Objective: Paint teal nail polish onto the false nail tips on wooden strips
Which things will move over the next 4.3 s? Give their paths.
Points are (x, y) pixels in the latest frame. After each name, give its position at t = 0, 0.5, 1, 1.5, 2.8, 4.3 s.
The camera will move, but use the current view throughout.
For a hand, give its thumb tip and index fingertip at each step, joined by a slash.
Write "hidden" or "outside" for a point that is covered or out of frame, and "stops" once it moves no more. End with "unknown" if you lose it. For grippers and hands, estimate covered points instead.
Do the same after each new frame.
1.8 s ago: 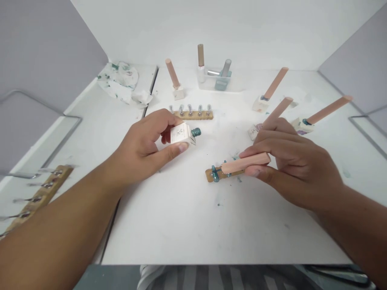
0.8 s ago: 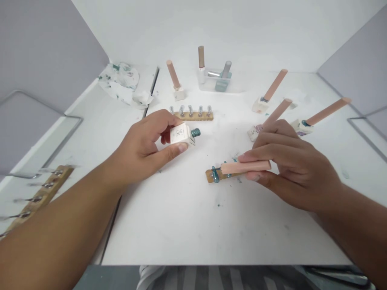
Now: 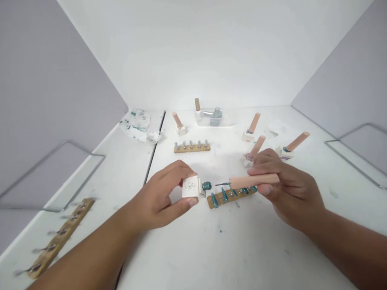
white square teal polish bottle: (192, 187) (194, 194) (199, 200) (199, 199) (198, 200) (192, 184)
polish brush with long peach cap: (253, 180) (250, 188) (235, 196) (232, 193) (233, 193) (236, 190)
left hand: (193, 197)/(198, 187) (197, 206)/(201, 193) (198, 210)/(206, 189) (197, 208)/(211, 184) (195, 209)/(211, 179) (191, 197)/(201, 170)
right hand: (256, 184)/(248, 177) (255, 194)/(246, 184) (236, 199)/(231, 193) (235, 196)/(232, 192) (239, 194)/(232, 194) (243, 190)/(236, 192)

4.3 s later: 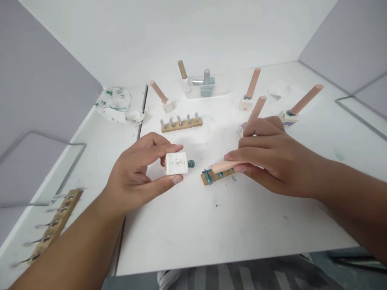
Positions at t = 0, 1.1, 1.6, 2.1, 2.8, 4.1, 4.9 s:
polish brush with long peach cap: (230, 164) (231, 169) (236, 176) (234, 171) (235, 169) (235, 165) (239, 152)
right hand: (238, 163)/(231, 166) (241, 167)/(234, 169) (243, 174)/(237, 175) (244, 170)/(238, 174) (242, 169)/(236, 171) (241, 167)/(237, 171) (245, 155)/(236, 156)

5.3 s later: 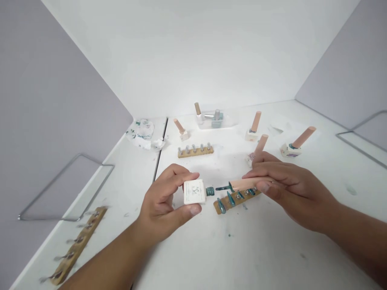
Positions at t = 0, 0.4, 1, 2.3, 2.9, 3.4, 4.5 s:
white square teal polish bottle: (194, 192) (200, 194) (206, 198) (196, 188) (197, 188) (197, 188) (195, 191)
polish brush with long peach cap: (249, 183) (246, 188) (237, 195) (244, 197) (245, 202) (249, 211) (253, 188)
left hand: (198, 206)/(201, 176) (204, 208)/(208, 177) (210, 210)/(217, 180) (197, 200)/(203, 172) (198, 200)/(204, 173) (198, 200)/(205, 173) (200, 204)/(204, 176)
right hand: (254, 182)/(244, 186) (249, 188)/(240, 192) (244, 197)/(236, 193) (252, 199)/(247, 202) (252, 202)/(250, 209) (255, 208)/(247, 216) (258, 189)/(246, 184)

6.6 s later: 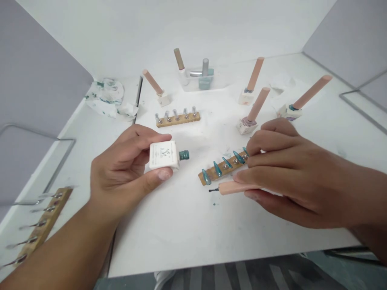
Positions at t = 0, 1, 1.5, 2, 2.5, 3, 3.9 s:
white square teal polish bottle: (164, 155) (166, 164) (178, 173) (171, 156) stops
polish brush with long peach cap: (241, 186) (244, 161) (236, 170) (230, 179) (226, 184) (227, 189) (234, 176)
left hand: (170, 171)/(168, 136) (175, 181)/(179, 144) (188, 190)/(193, 150) (181, 171)/(181, 142) stops
right hand: (247, 182)/(261, 193) (252, 164)/(239, 158) (242, 170)/(233, 168) (239, 175)/(225, 180) (235, 185)/(217, 183) (241, 192)/(228, 196) (241, 175)/(232, 179)

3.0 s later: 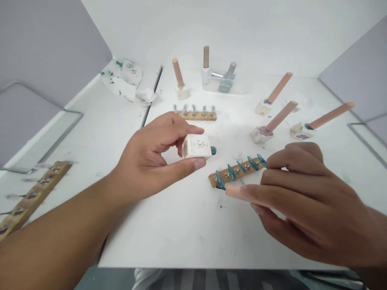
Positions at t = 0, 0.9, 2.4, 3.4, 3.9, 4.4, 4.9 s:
white square teal polish bottle: (197, 147) (196, 145) (196, 151) (206, 160) (197, 148) stops
polish brush with long peach cap: (243, 193) (253, 181) (275, 156) (267, 165) (252, 174) stops
left hand: (204, 164)/(210, 137) (202, 163)/(211, 136) (200, 168)/(214, 130) (210, 178)/(227, 141) (202, 162)/(215, 134) (201, 164)/(215, 131) (201, 165)/(214, 134)
right hand: (257, 198)/(246, 200) (259, 181)/(252, 182) (276, 162)/(271, 146) (267, 168)/(261, 159) (254, 176)/(254, 177) (254, 179)/(256, 178) (258, 178)/(255, 181)

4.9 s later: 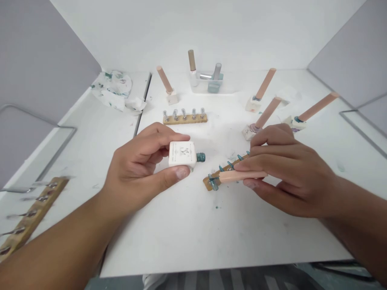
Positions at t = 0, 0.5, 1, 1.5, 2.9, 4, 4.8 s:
white square teal polish bottle: (183, 154) (182, 154) (186, 153) (186, 143) (214, 155) (206, 146) (203, 142)
polish brush with long peach cap: (242, 175) (242, 171) (258, 149) (295, 144) (262, 158) (257, 168) (255, 165)
left hand: (188, 170)/(196, 140) (190, 168)/(196, 138) (190, 168)/(197, 137) (189, 157)/(184, 114) (217, 170)/(217, 144) (209, 161)/(206, 141) (207, 156)/(206, 134)
right hand: (248, 177)/(245, 181) (250, 173)/(244, 176) (262, 153)/(255, 143) (295, 145)/(316, 114) (269, 160)/(273, 156) (267, 168)/(268, 171) (262, 165)/(264, 171)

